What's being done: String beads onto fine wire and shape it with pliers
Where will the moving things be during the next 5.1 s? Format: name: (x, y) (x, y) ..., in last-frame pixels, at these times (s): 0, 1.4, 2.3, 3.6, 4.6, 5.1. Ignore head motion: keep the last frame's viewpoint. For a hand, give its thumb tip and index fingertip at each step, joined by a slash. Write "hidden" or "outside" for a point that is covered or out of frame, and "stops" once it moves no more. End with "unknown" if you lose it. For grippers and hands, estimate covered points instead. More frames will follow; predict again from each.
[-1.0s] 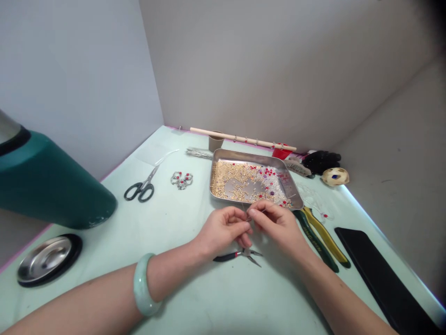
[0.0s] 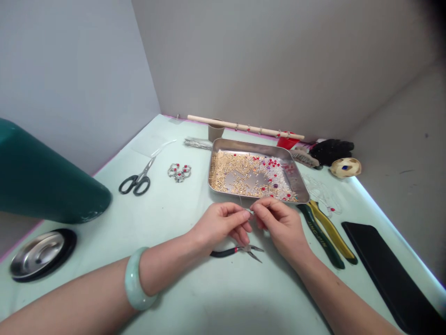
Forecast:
fine silver wire with beads: (250, 211) (248, 218) (258, 232) (253, 218) (257, 241) (258, 226)
left hand: (254, 213)/(250, 225) (251, 225)/(247, 238) (258, 236)/(257, 245) (252, 216)/(253, 224) (257, 239)/(257, 252) (258, 229)/(261, 243)
right hand: (254, 205)/(254, 213) (249, 215)/(256, 222) (258, 214)/(254, 217) (267, 204)/(259, 202) (263, 216)/(261, 226) (257, 212)/(249, 217)

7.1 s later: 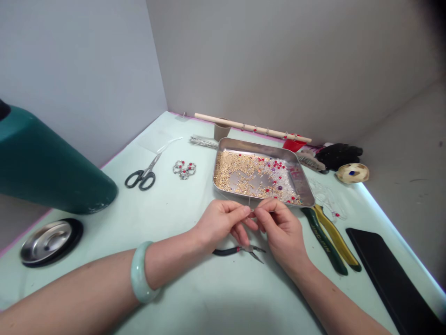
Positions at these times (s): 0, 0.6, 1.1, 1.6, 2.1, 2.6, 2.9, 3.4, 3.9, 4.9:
left hand: (255, 208)/(256, 222) (253, 207)/(254, 217) (253, 207)/(258, 217) (250, 202)/(250, 214) (249, 203)/(248, 215) (248, 204)/(247, 216) (248, 206)/(248, 217) (257, 214)/(253, 225) (258, 218)/(254, 229) (258, 218)/(253, 229)
right hand: (257, 208)/(261, 219) (258, 206)/(257, 216) (266, 206)/(258, 211) (258, 205)/(252, 210) (272, 186)/(266, 187) (256, 184)/(253, 189) (260, 181)/(262, 184) (287, 173)/(281, 182) (287, 175)/(285, 181) (286, 175)/(281, 185)

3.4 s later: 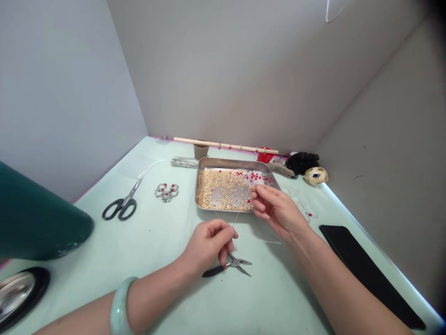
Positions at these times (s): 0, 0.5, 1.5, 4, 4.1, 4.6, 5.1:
right hand: (255, 186)/(254, 193) (256, 187)/(256, 193) (256, 187)/(254, 196) (259, 218)/(247, 220) (255, 208)/(255, 220) (245, 213)/(248, 228) (242, 213)/(244, 226)

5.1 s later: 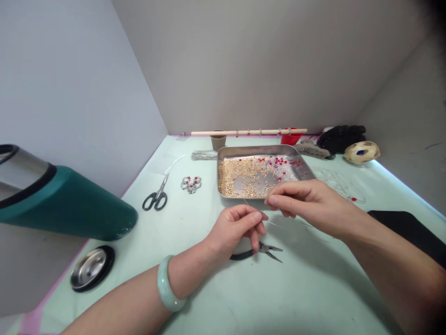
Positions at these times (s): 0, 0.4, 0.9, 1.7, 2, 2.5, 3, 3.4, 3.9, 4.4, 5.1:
fine silver wire with beads: (264, 218) (256, 209) (252, 202) (256, 211) (267, 223) (274, 237) (268, 221) (248, 200) (245, 197) (257, 218) (249, 204)
left hand: (262, 215)/(267, 221) (255, 207)/(262, 216) (249, 202)/(257, 209) (255, 214)/(254, 229) (271, 227)/(274, 239) (277, 242)/(284, 252) (267, 224)/(269, 237) (244, 198)/(250, 209) (241, 195)/(248, 207) (254, 215)/(266, 231) (247, 197)/(254, 209)
right hand: (268, 199)/(270, 212) (270, 199)/(265, 202) (265, 199)/(262, 203) (262, 208)/(264, 213) (268, 199)/(269, 211) (260, 209)/(269, 219) (269, 192)/(269, 203) (267, 208)/(260, 214) (258, 211)/(251, 206) (256, 207)/(260, 212) (248, 210)/(255, 224)

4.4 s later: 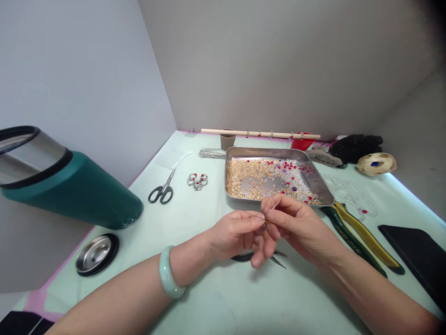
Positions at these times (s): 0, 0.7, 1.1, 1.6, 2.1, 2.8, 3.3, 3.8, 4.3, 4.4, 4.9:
fine silver wire with beads: (266, 221) (257, 206) (256, 208) (258, 203) (261, 208) (270, 220) (271, 223) (266, 219) (265, 216) (266, 216) (271, 221)
left hand: (263, 218)/(274, 235) (256, 199)/(262, 212) (259, 203)/(263, 206) (260, 203)/(262, 207) (262, 207)/(266, 212) (270, 219)/(269, 229) (270, 224)/(269, 236) (265, 217)/(268, 224) (267, 217)/(270, 224) (267, 217)/(270, 225) (271, 222)/(272, 229)
right hand: (266, 210)/(269, 216) (256, 212)/(262, 227) (255, 214)/(258, 230) (259, 207)/(265, 221) (271, 202)/(267, 207) (270, 201)/(267, 212) (271, 202)/(277, 219) (291, 189)/(290, 196) (278, 184)/(272, 187) (275, 184)/(272, 189) (287, 173)/(286, 178)

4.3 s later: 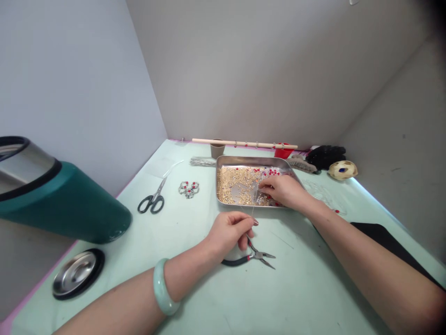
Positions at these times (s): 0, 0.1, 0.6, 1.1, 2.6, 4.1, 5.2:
fine silver wire with beads: (254, 220) (255, 219) (260, 224) (259, 225) (260, 227) (259, 227) (261, 223)
right hand: (265, 189)/(260, 193) (263, 190)/(260, 194) (271, 179)/(271, 184) (271, 183)/(270, 186) (272, 182)/(268, 186) (274, 187)/(273, 185) (269, 196)/(267, 196)

